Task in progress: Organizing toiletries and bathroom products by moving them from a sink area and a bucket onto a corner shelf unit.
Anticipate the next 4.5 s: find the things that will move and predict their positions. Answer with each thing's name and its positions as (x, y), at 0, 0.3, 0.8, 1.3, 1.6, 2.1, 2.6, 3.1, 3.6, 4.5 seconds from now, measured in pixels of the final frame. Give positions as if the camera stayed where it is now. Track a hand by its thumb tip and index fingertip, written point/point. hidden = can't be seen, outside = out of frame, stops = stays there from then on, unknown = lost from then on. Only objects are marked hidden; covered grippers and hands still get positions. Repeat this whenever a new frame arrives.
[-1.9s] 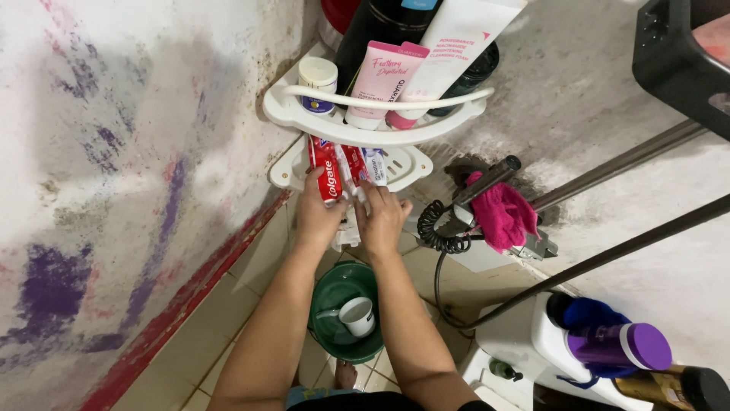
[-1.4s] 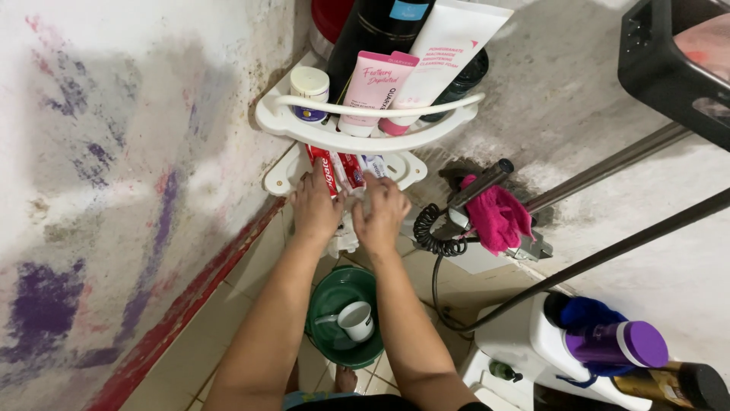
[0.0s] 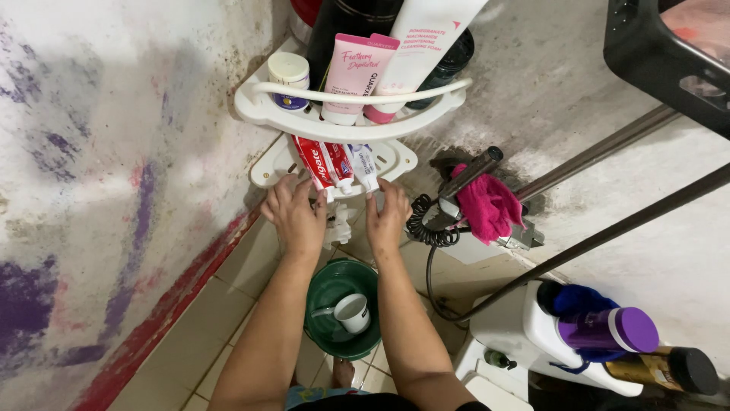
left hand: (324, 195)/(311, 181) (324, 193)/(305, 175) (343, 194)/(325, 173) (372, 182)/(353, 145) (353, 167)/(319, 120) (339, 134)/(312, 89) (356, 84)/(328, 55) (350, 81)/(330, 78) (310, 88)/(284, 50) (305, 112)/(282, 69)
right hand: (368, 195)/(380, 178) (372, 198)/(388, 179) (390, 204)/(411, 183) (413, 196)/(437, 172) (426, 157)/(461, 122) (428, 116)/(460, 78) (443, 42)/(451, 13) (448, 36)/outside (451, 80)/(485, 43) (390, 122)/(404, 97)

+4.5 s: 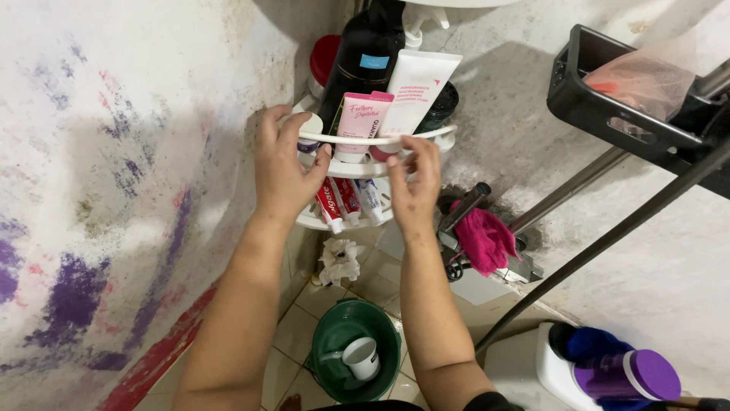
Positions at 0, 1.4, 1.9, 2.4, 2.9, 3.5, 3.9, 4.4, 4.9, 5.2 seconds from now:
left hand: (326, 150)/(312, 120) (345, 216)/(326, 191) (340, 227)/(321, 197) (343, 227)/(323, 199) (360, 227)/(347, 199) (425, 259)/(425, 253) (440, 244)/(452, 247) (427, 248)/(434, 252) stops
right hand: (391, 158)/(402, 139) (373, 217)/(387, 194) (368, 224)/(376, 202) (366, 227)/(376, 204) (381, 233)/(393, 211) (474, 250)/(462, 248) (474, 245)/(460, 248) (438, 248)/(434, 250) (433, 246)/(426, 254) (448, 251)/(443, 252)

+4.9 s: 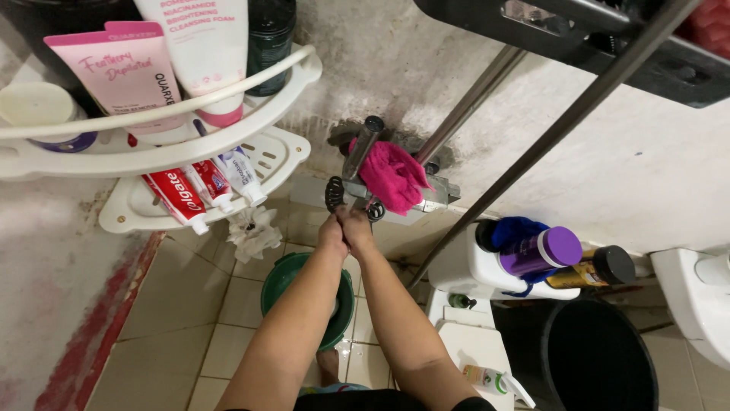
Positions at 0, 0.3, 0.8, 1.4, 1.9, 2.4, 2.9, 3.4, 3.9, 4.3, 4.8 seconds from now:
large red Colgate toothpaste tube: (176, 195) (176, 195) (176, 195) (176, 195) (176, 195) (176, 195) (176, 195) (180, 212) (131, 254) stops
small red toothpaste tube: (212, 182) (212, 182) (212, 182) (212, 182) (212, 182) (212, 182) (212, 182) (220, 195) (193, 212) stops
white and blue toothpaste tube: (240, 174) (240, 174) (240, 174) (240, 174) (240, 174) (240, 174) (240, 174) (249, 185) (241, 193) stops
left hand: (342, 204)/(350, 208) (342, 206)/(348, 210) (348, 202)/(354, 202) (347, 204)/(350, 205) (336, 209)/(337, 206) (222, 248)/(199, 233) (224, 239)/(181, 217) (233, 232)/(190, 209) (213, 230)/(154, 213) (175, 218)/(88, 198) (155, 199)/(54, 175)
right hand: (341, 203)/(337, 214) (355, 208)/(350, 210) (376, 190)/(365, 203) (380, 187)/(368, 202) (369, 199)/(354, 210) (255, 229)/(263, 196) (259, 217)/(269, 185) (238, 228)/(235, 204) (249, 211)/(256, 178) (257, 174)/(276, 135) (250, 157)/(265, 122)

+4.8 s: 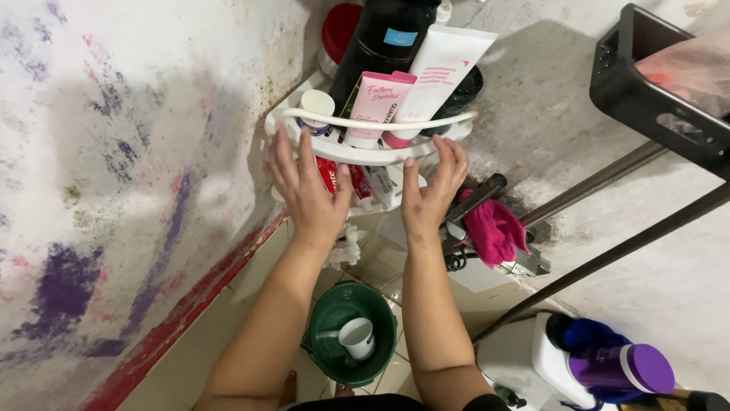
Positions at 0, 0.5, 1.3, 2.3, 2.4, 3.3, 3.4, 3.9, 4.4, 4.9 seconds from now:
left hand: (342, 166)/(302, 130) (366, 107)/(358, 94) (351, 106)/(334, 83) (326, 121)/(312, 95) (331, 121)/(316, 94) (337, 136)/(331, 112) (338, 139)/(332, 111) (338, 142)/(330, 109) (343, 155)/(329, 108) (341, 155)/(329, 106)
right hand: (410, 160)/(436, 139) (469, 84)/(512, 56) (458, 77)/(478, 45) (363, 143)/(384, 107) (361, 142)/(381, 107) (358, 146)/(381, 112) stops

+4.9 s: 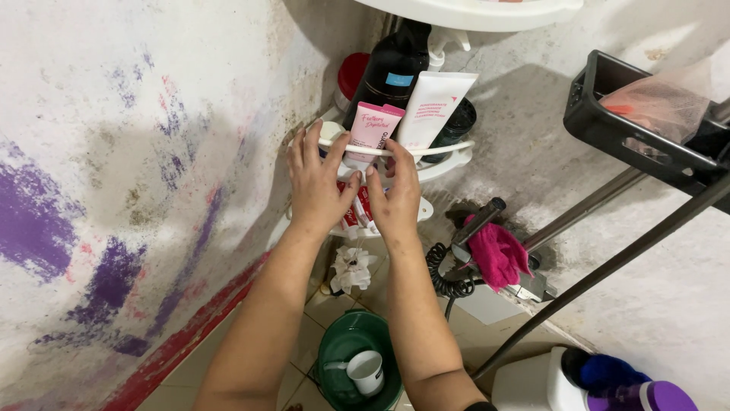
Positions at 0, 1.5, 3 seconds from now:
left hand: (356, 177)/(347, 135) (364, 174)/(348, 139) (380, 159)/(361, 133)
right hand: (370, 170)/(388, 140) (412, 163)/(430, 141) (439, 140)/(483, 105)

